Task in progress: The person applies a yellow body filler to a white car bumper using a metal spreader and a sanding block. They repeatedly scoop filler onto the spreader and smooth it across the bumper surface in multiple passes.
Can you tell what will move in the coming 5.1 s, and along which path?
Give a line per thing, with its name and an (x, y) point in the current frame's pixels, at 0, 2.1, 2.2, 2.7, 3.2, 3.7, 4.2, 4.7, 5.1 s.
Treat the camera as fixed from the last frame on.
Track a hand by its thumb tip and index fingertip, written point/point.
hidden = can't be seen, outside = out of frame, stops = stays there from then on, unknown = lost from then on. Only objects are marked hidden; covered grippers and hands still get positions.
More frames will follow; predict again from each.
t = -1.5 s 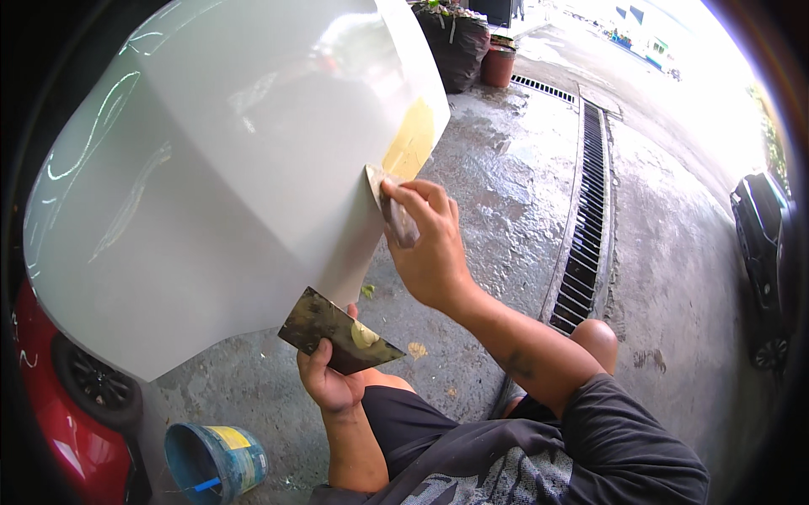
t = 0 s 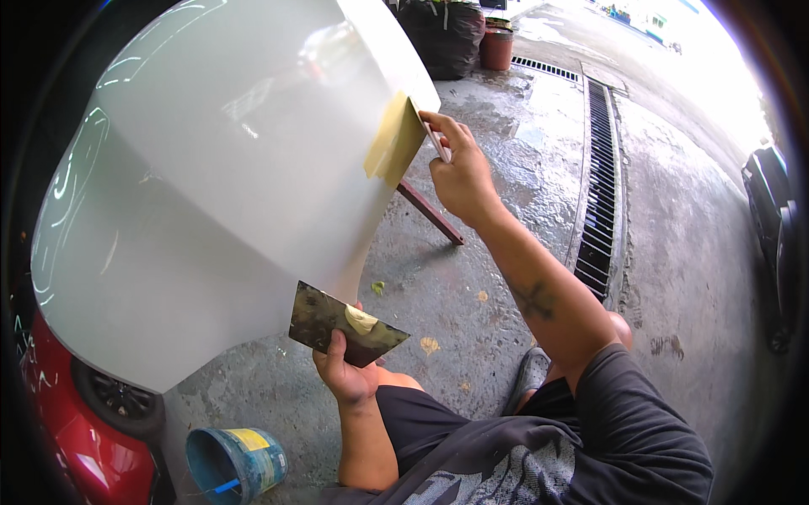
dark metal filler palette plate: (341, 327) (408, 329) (405, 323) (414, 270) (391, 298) (443, 318) (397, 283) (390, 273) (403, 273)
wide metal spreader: (427, 129) (503, 294) (507, 290) (467, 250) (508, 318) (489, 296) (511, 249) (492, 252) (481, 259)
left hand: (333, 334)/(329, 301) (404, 339)/(406, 311) (405, 334)/(406, 307) (409, 280)/(420, 251) (383, 318)/(392, 287) (437, 322)/(445, 296) (393, 293)/(392, 258) (393, 285)/(386, 249) (413, 291)/(403, 257)
right hand: (443, 162)/(424, 116) (529, 322)/(486, 308) (534, 319)/(493, 305) (487, 284)/(452, 269) (535, 332)/(504, 328) (509, 332)/(474, 329) (538, 287)/(499, 285) (517, 294)/(479, 285) (510, 299)/(468, 299)

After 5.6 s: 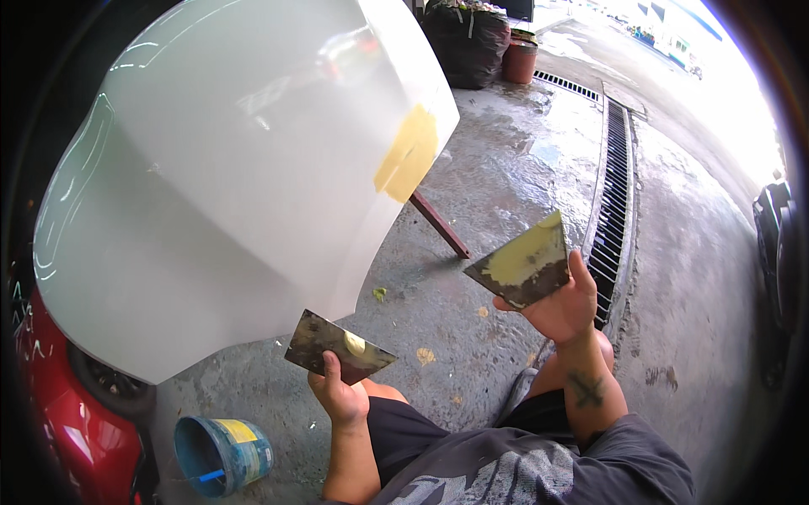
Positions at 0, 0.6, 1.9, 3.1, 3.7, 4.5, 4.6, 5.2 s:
dark metal filler palette plate: (335, 348) (338, 335) (335, 327) (333, 325) (331, 324) (336, 320) stops
wide metal spreader: (525, 263) (476, 142) (453, 112) (452, 125) (457, 161) (446, 163) (453, 175) (441, 151)
left hand: (323, 355)/(330, 333) (325, 341)/(324, 311) (310, 333)/(314, 307) (311, 332)/(317, 303) (314, 332)/(314, 302) (317, 327)/(319, 297) stops
right hand: (571, 252)/(533, 235) (475, 179)/(462, 153) (452, 151)/(436, 130) (448, 162)/(435, 139) (454, 203)/(444, 185) (440, 211)/(429, 189) (449, 219)/(440, 200) (437, 202)/(427, 180)

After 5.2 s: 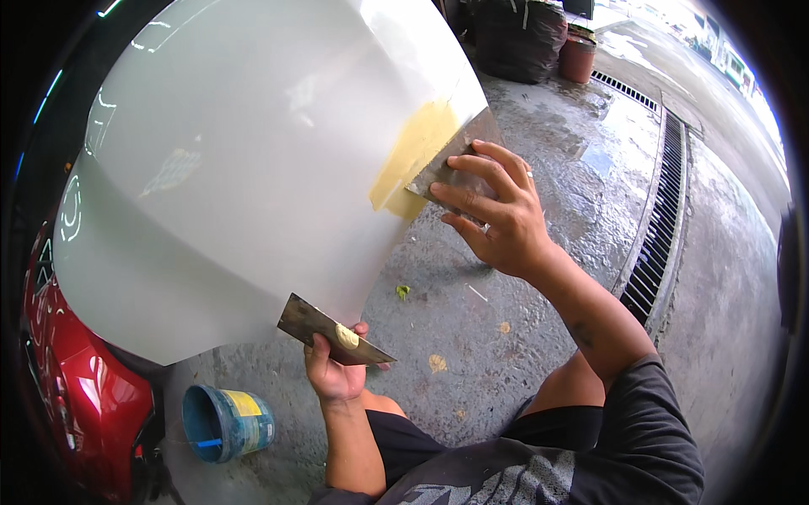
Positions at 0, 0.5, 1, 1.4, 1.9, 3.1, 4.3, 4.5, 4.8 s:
wide metal spreader: (459, 162) (485, 148) (472, 153) (474, 154) (481, 173) (474, 143) (500, 174) (496, 120) (488, 141)
right hand: (451, 220)/(436, 197) (476, 198)/(464, 171) (463, 208)/(452, 187) (468, 209)/(454, 192) (471, 224)/(458, 207) (466, 198)/(456, 177) (495, 219)/(486, 187) (491, 162)/(484, 123) (481, 187)/(474, 151)

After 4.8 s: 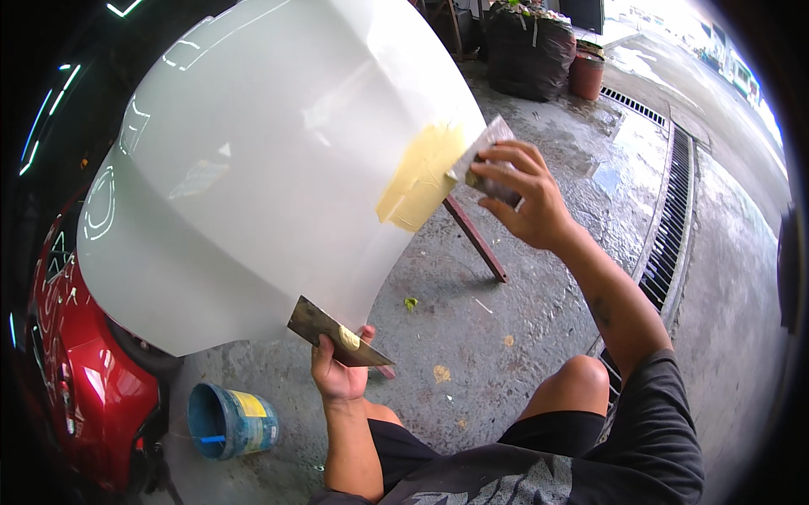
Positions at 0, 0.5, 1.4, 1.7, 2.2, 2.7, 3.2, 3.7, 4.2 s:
dark metal filler palette plate: (334, 336) (335, 331) (338, 330) (340, 329) (337, 329) (350, 334) (447, 372) (460, 340) hidden
wide metal spreader: (488, 160) (468, 153) (453, 180) (470, 212) (467, 164) (543, 301) (484, 360) (552, 392) hidden
left hand: (316, 337)/(325, 314) (316, 334)/(327, 308) (319, 334)/(329, 307) (323, 331)/(332, 310) (322, 330)/(330, 308) (339, 340)/(345, 310) (434, 373)/(452, 362) (475, 365)/(508, 322) unknown
right hand: (482, 203)/(475, 170) (465, 204)/(451, 178) (450, 230)/(437, 208) (469, 256)/(457, 236) (464, 211)/(454, 180) (584, 297)/(550, 278) (501, 390)/(475, 364) outside unknown

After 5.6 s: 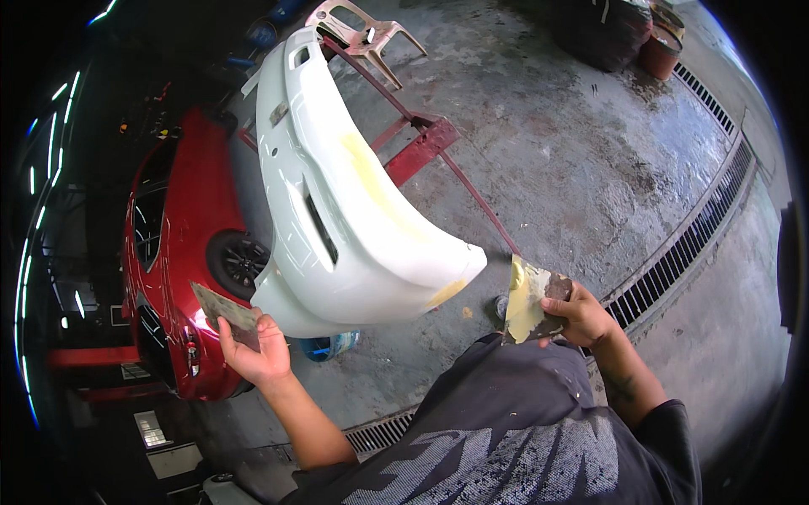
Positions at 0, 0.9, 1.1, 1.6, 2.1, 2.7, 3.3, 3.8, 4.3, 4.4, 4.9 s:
dark metal filler palette plate: (229, 316) (222, 369) (218, 357) (219, 340) (233, 323) (214, 279) (267, 289) (281, 303) (279, 297) stops
wide metal spreader: (535, 300) (467, 165) (436, 150) (331, 199) (260, 216) (221, 288) (250, 210) (275, 163) stops
left hand: (218, 320)/(223, 305) (217, 378)/(223, 369) (214, 366)/(218, 360) (214, 343)/(216, 336) (230, 324)/(231, 322) (212, 280)/(213, 276) (259, 286)/(280, 274) (274, 299)/(288, 293) (272, 295)/(284, 287) stops
right hand: (543, 302)/(530, 285) (480, 151)/(457, 156) (460, 124)/(423, 140) (338, 178)/(299, 178) (231, 209)/(229, 192) (192, 310)/(198, 266) (253, 232)/(251, 208) (285, 183)/(277, 177) stops

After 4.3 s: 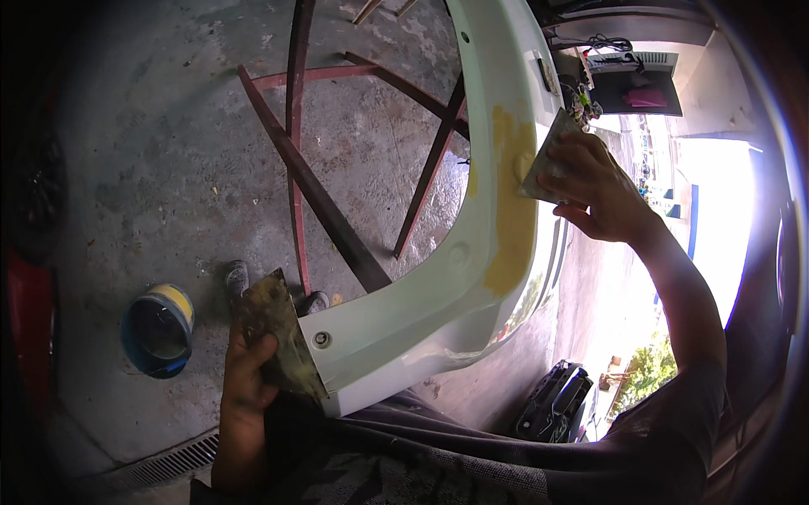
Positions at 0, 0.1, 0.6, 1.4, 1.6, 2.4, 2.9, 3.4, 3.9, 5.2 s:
dark metal filler palette plate: (282, 337) (281, 337) (258, 335) (198, 323) (211, 330) (285, 350) (304, 340) stops
wide metal spreader: (552, 159) (558, 163) (568, 171) (227, 293) (230, 315) (328, 344) (356, 347) (364, 347) (364, 340) (362, 336)
small stained spreader block: (545, 76) (545, 76) (545, 76) (545, 76) (541, 72) (647, 103) (520, 129) (516, 141) (517, 196) (517, 148)
left hand: (263, 334)/(269, 307) (262, 333)/(269, 306) (235, 336)/(246, 310) (189, 342)/(208, 298) (200, 339)/(207, 302) (279, 364)/(290, 321) (295, 358)/(302, 316) (301, 358)/(306, 317) (302, 353)/(310, 319) (308, 353)/(305, 317)
right hand: (566, 209)/(547, 177) (573, 215)/(554, 181) (572, 218)/(562, 182) (568, 122)/(552, 110) (546, 85)/(550, 78) (657, 121)/(641, 98) (541, 135)/(518, 124) (542, 150)/(523, 143) (549, 201)/(527, 196) (538, 154)/(522, 143)

